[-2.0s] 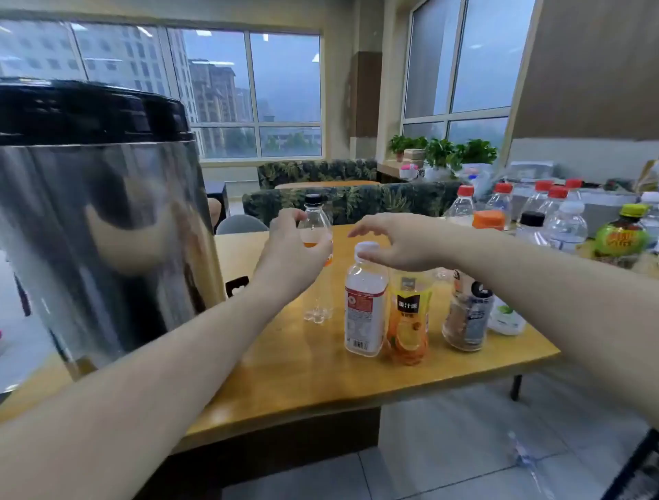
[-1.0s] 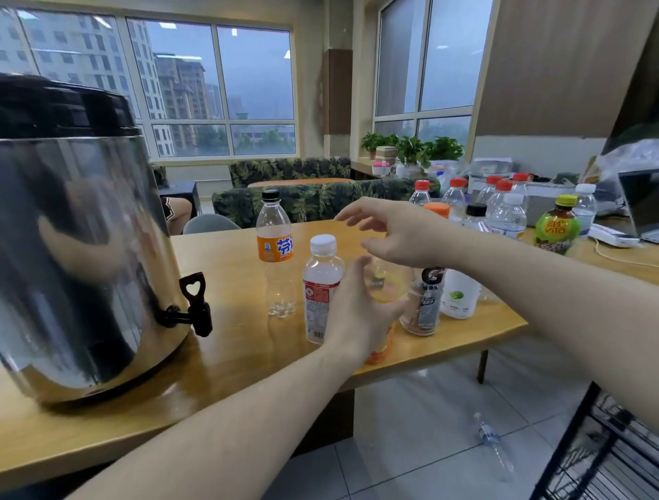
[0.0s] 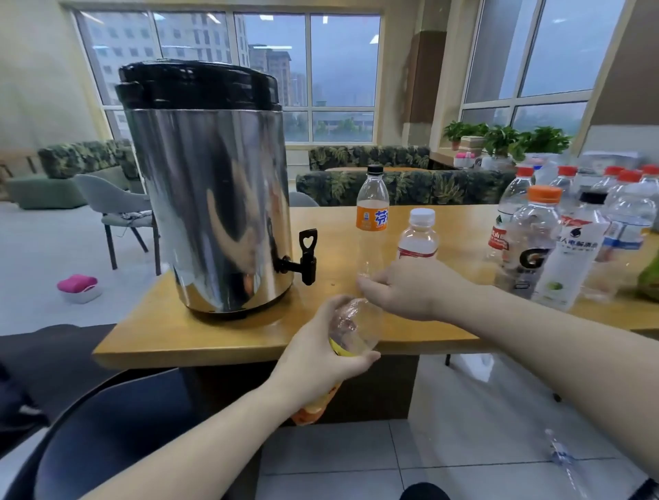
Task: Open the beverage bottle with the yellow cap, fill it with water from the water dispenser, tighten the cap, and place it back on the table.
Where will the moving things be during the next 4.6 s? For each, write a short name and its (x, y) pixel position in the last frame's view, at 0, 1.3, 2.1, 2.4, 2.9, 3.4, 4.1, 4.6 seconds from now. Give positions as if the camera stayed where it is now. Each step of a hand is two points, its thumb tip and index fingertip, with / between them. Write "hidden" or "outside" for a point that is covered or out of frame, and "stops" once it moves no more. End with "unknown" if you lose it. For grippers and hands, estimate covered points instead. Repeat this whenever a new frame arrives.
orange juice bottle with yellow label: (335, 366) (222, 353) (188, 367) (210, 399) (273, 418) (258, 418) (264, 409) (269, 408)
yellow bottle cap: hidden (231, 272) (196, 284) (208, 322) (279, 357) (274, 364) (278, 362) (291, 355)
black dispenser tap handle: (308, 242) (292, 253) (266, 281) (262, 285) stops
left hand: (383, 353)/(356, 292) (252, 322)/(220, 285) (228, 338)/(185, 294) (236, 387)/(203, 336) (304, 414)/(276, 361) (286, 420)/(269, 361) (287, 418)/(277, 359) (284, 423)/(280, 361)
right hand: (353, 276)/(376, 302) (280, 277)/(283, 271) (244, 316)/(258, 292) (273, 292)/(281, 273) (248, 359)/(302, 367) (261, 383)/(267, 359) (269, 376)/(260, 359) (279, 370)/(277, 345)

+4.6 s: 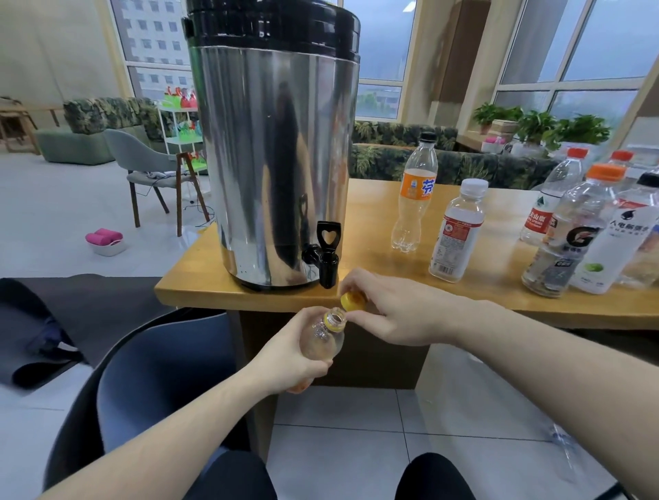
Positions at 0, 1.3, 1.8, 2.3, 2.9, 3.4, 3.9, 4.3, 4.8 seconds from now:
orange juice bottle with yellow label: (315, 353) (325, 343) stops
yellow bottle cap: (353, 301) (334, 222) (333, 231) (335, 236) (338, 256) (344, 251) (360, 253) (367, 257) (366, 263)
black dispenser tap handle: (328, 235) (323, 236) (320, 239) (319, 243) (317, 267) stops
left hand: (333, 364)/(331, 310) (341, 334)/(321, 294) stops
right hand: (343, 312)/(339, 291) (324, 232)/(326, 218) (326, 243)/(327, 226) (327, 247)/(328, 229) (329, 267)/(329, 248) (334, 263)/(336, 237) (351, 267)/(353, 245) (353, 269)/(346, 250) (348, 272)/(347, 261)

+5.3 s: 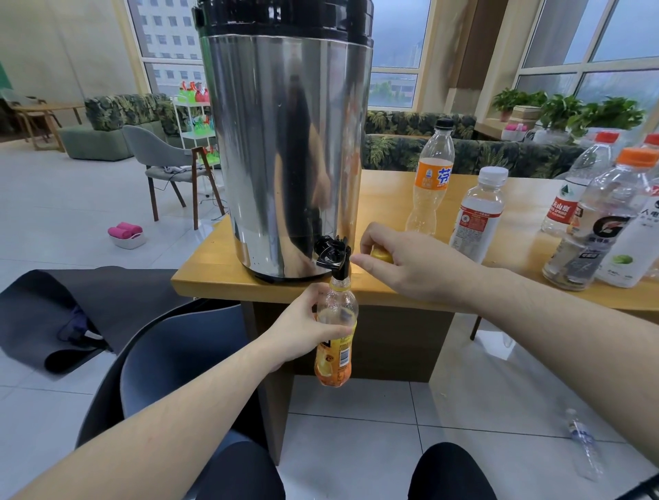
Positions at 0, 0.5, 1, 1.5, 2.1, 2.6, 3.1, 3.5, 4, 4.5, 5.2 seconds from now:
orange juice bottle with yellow label: (335, 336) (335, 336) (334, 336) (334, 335) (334, 335) (334, 335) (334, 336) (334, 336) (333, 335) (329, 339) (350, 352)
yellow bottle cap: (381, 253) (379, 248) (379, 247) hidden hidden (377, 256) (367, 260) hidden hidden hidden (375, 288)
black dispenser tap handle: (331, 257) (331, 257) (331, 257) (331, 257) (331, 257) (331, 257) (331, 257) (331, 256) (330, 247) (338, 224) (337, 225)
left hand: (353, 326)/(337, 287) (351, 325)/(336, 286) (351, 326)/(336, 288) (352, 325)/(337, 287) (352, 327)/(335, 288) (352, 326)/(335, 287) (352, 324)/(335, 289) (351, 325)/(336, 288) (352, 324)/(335, 287) (346, 333)/(331, 292) (368, 350)/(353, 302)
right hand: (355, 257)/(362, 254) (352, 256)/(343, 235) (355, 245)/(344, 219) (362, 241)/(348, 214) (362, 243)/(347, 217) (343, 255)/(337, 221) (331, 270)/(327, 219) (326, 271)/(321, 227) (325, 251)/(321, 242) (338, 216)/(334, 220) (355, 299)/(366, 283)

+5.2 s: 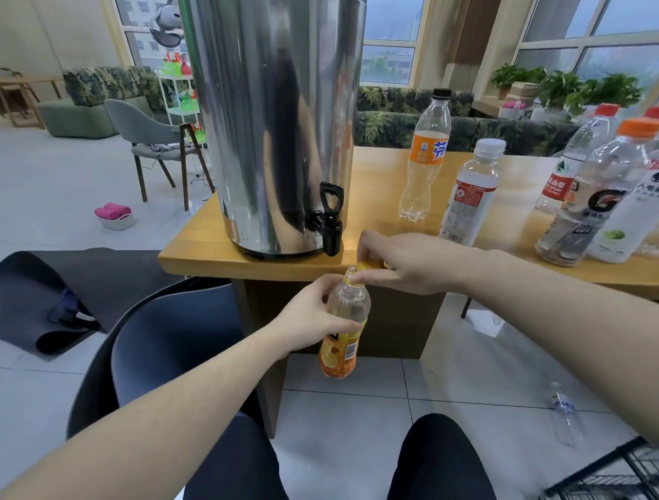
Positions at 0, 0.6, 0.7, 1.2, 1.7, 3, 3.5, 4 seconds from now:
orange juice bottle with yellow label: (344, 328) (380, 324) (388, 322) (413, 312) (440, 309) (476, 292) (476, 284) (471, 278)
yellow bottle cap: (370, 263) (403, 257) (411, 255) hidden hidden hidden hidden hidden
left hand: (362, 325)/(347, 279) (401, 320)/(387, 271) (410, 319)/(395, 271) (437, 307)/(426, 261) (463, 310)/(462, 269) (501, 289)/(490, 237) (501, 285)/(486, 232) (506, 272)/(479, 217)
right hand: (350, 275)/(360, 259) (376, 272)/(391, 257) (374, 264)/(404, 259) (416, 256)/(444, 248) (449, 253)/(469, 247) (501, 222)/(518, 228) (499, 222)/(505, 224) (479, 194)/(516, 226)

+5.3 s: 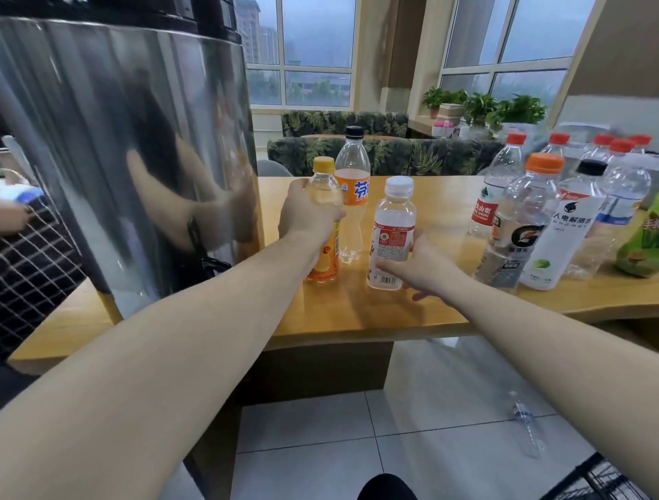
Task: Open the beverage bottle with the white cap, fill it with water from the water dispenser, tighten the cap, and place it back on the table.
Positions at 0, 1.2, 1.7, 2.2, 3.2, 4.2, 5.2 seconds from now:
clear bottle with red and white label: (391, 238) (351, 318) (301, 379) (284, 403) (244, 397) (240, 390) (236, 390)
white bottle cap: (398, 186) (358, 245) (344, 335) (324, 356) (291, 306) (152, 261) (149, 365)
black dispenser tap handle: (214, 265) (214, 265) (214, 265) (214, 265) (214, 265) (189, 299) hidden
left hand: (344, 207)/(312, 181) (370, 330)/(346, 287) (326, 410)/(307, 332) (308, 425)/(300, 352) (264, 416)/(245, 353) (257, 400)/(237, 340) (257, 400)/(237, 333)
right hand: (378, 263)/(404, 238) (360, 356)/(353, 315) (319, 302)/(352, 330) (301, 326)/(344, 348) (284, 313)/(296, 296) (155, 260)/(164, 262) (144, 376)/(152, 328)

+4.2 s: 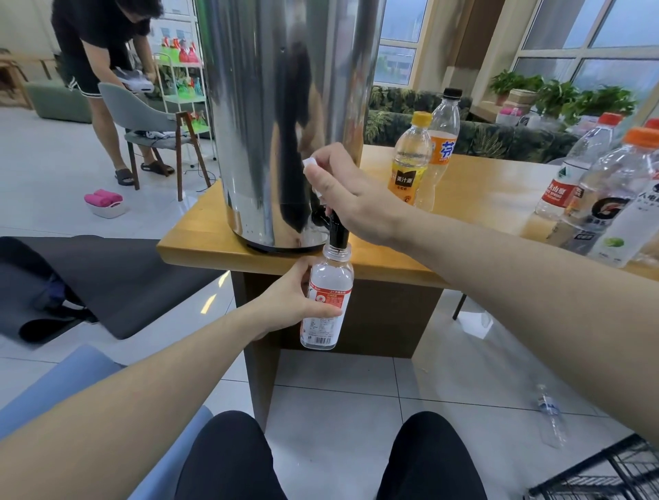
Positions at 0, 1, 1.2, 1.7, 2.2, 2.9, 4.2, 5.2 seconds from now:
white bottle cap: (310, 165) (299, 243) (299, 244) (299, 245) stops
left hand: (344, 308)/(326, 263) (344, 307)/(325, 257) (345, 306)/(330, 260) (347, 306)/(331, 264) (346, 306)/(335, 268) stops
right hand: (309, 166)/(308, 172) (291, 253)/(286, 227) (290, 255)/(286, 229) (291, 257)/(287, 230) stops

